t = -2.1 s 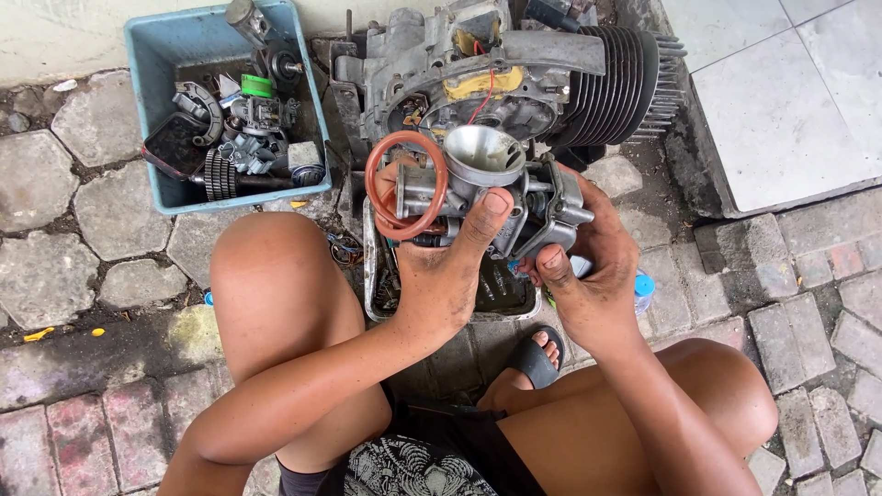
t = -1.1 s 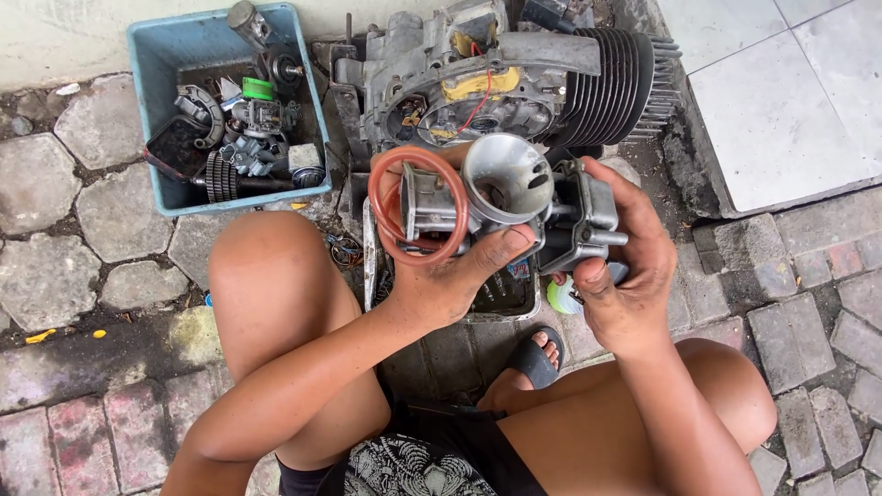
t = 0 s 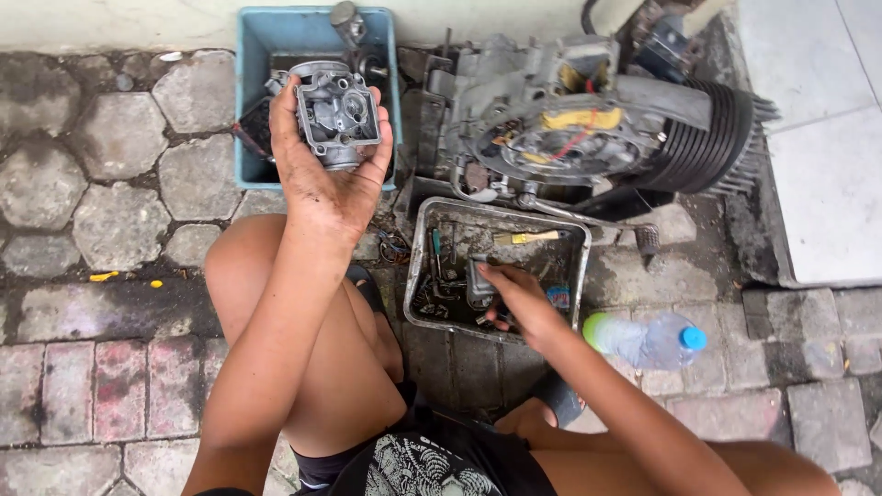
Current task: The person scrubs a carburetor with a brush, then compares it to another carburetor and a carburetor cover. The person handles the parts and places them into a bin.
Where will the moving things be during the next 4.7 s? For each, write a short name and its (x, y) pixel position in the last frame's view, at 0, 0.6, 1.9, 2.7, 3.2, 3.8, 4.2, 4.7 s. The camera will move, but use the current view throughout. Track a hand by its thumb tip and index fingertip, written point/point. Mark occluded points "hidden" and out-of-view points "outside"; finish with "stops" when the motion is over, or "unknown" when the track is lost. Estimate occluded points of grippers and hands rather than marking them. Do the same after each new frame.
silver carburetor with orange rubber ring: (335, 114) (312, 104) (313, 105) (454, 145) (386, 106) (225, 91) (212, 84) (198, 80)
grey metal carburetor bowl cover: (481, 282) hidden hidden (323, 94) stops
small black carburetor float: (504, 314) hidden (422, 214) (544, 288) (532, 321) (409, 221) (370, 146) hidden
left hand: (293, 82)/(333, 80) (263, 70)/(308, 77) (266, 66)/(339, 78) (434, 104)/(505, 140) (346, 90)/(378, 88) (172, 77)/(228, 74) (151, 56)/(217, 68) (143, 55)/(203, 69)
right hand: (477, 268)/(479, 267) (344, 141)/(349, 157) (417, 223)/(423, 195) (555, 287)/(548, 244) (528, 334)/(518, 306) (398, 230)/(402, 225) (364, 150)/(363, 140) (362, 126)/(358, 105)

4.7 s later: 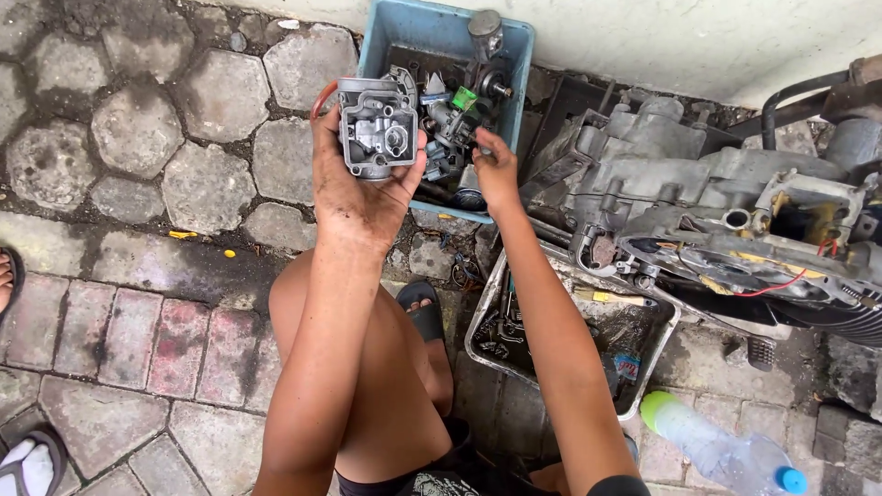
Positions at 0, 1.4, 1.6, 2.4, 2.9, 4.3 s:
silver carburetor with orange rubber ring: (378, 128) (386, 148) (384, 149) (568, 286) (693, 376) (784, 406)
grey carburetor with green cap: (456, 120) (461, 125) (464, 132) (817, 377) outside outside
left hand: (334, 97)/(384, 115) (353, 116)/(373, 125) (353, 115)/(369, 124) (576, 291)/(558, 191) (702, 364)/(711, 320) (808, 382)/(774, 376)
right hand: (478, 153)/(479, 130) (454, 105)/(465, 99) (464, 119)/(477, 116) (803, 359)/(874, 361) outside outside

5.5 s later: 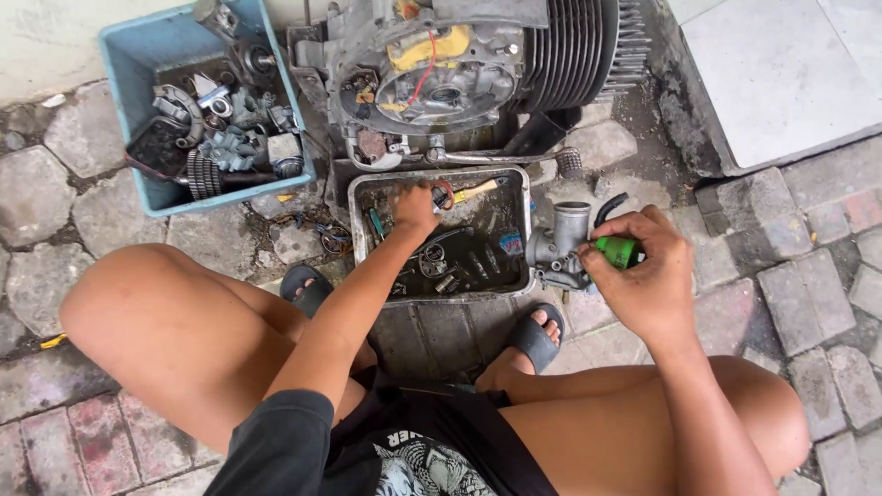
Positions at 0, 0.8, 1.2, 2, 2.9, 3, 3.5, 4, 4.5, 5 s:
grey carburetor with green cap: (575, 249) (541, 232) (499, 239) (485, 245) (475, 219) (477, 219) (480, 213) (472, 213) (484, 220) (477, 236)
left hand: (440, 217)/(421, 189) (499, 191)/(495, 192) (518, 286)/(516, 213) (505, 234)/(486, 232) (495, 195)/(473, 199) (497, 195)/(472, 198) (510, 194)/(485, 186) (498, 198)/(476, 186) (516, 206)/(491, 190) (489, 206)/(477, 222)
right hand: (589, 250)/(600, 239) (561, 234)/(583, 216) (514, 239)/(527, 226) (492, 257)/(508, 244) (499, 208)/(504, 218) (503, 205)/(507, 214) (501, 203)/(513, 209) (498, 203)/(511, 214) (537, 200)/(538, 221) (500, 270)/(506, 271)

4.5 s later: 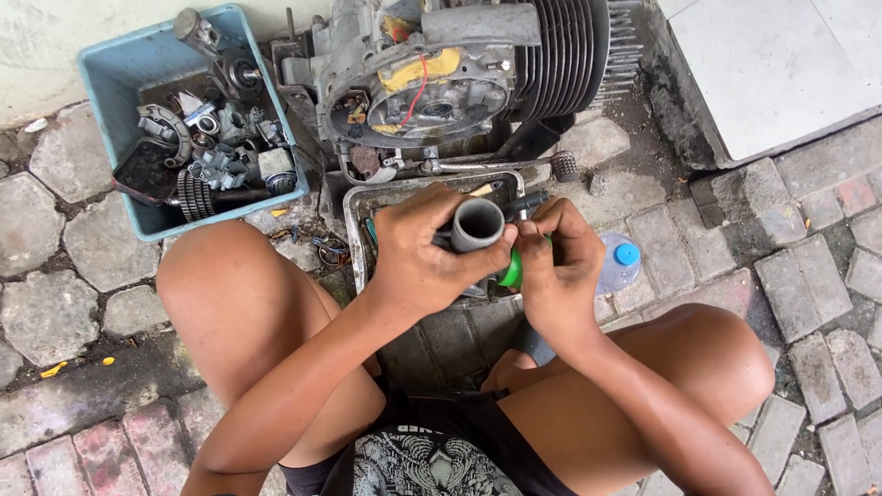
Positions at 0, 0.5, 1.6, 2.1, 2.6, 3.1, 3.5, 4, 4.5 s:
grey carburetor with green cap: (481, 248) (475, 261) (486, 263) (478, 260) (487, 274) (496, 290) (499, 266) (486, 268) (486, 255)
left hand: (513, 237)/(487, 221) (485, 230)/(474, 246) (514, 249)/(485, 242) (499, 232)/(482, 246) (519, 279)/(487, 255) (527, 321)/(497, 264) (528, 301)/(500, 242) (519, 287)/(490, 245) (520, 266)/(485, 227)
right hand: (533, 223)/(535, 243) (501, 296)/(507, 296) (475, 298)/(492, 266) (490, 289)/(506, 259) (500, 279)/(497, 254) (525, 302)/(518, 245) (534, 286)/(518, 228) (496, 306)/(505, 249) (481, 290)/(490, 241)

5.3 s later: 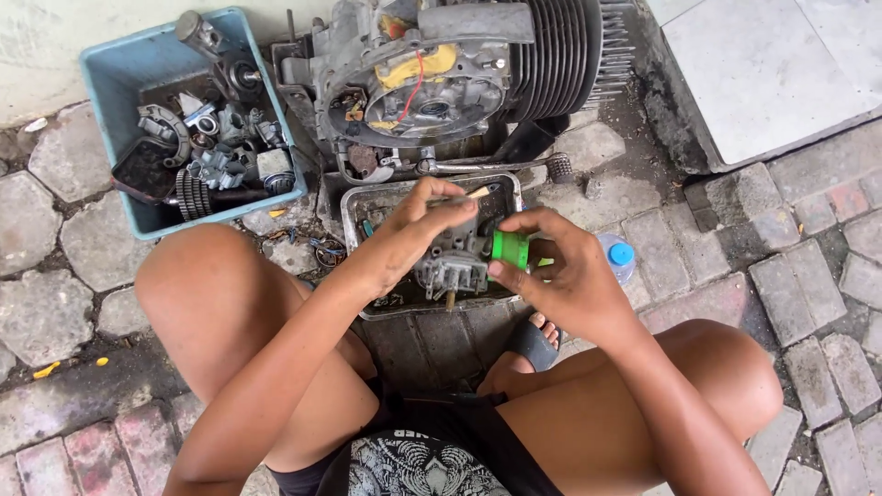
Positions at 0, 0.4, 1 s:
grey carburetor with green cap: (460, 254) (465, 234) (485, 254)
left hand: (479, 208)/(464, 197) (494, 281)/(494, 200) (510, 278)/(493, 207)
right hand: (501, 271)/(504, 227) (497, 250)/(492, 218) (528, 251)/(505, 239)

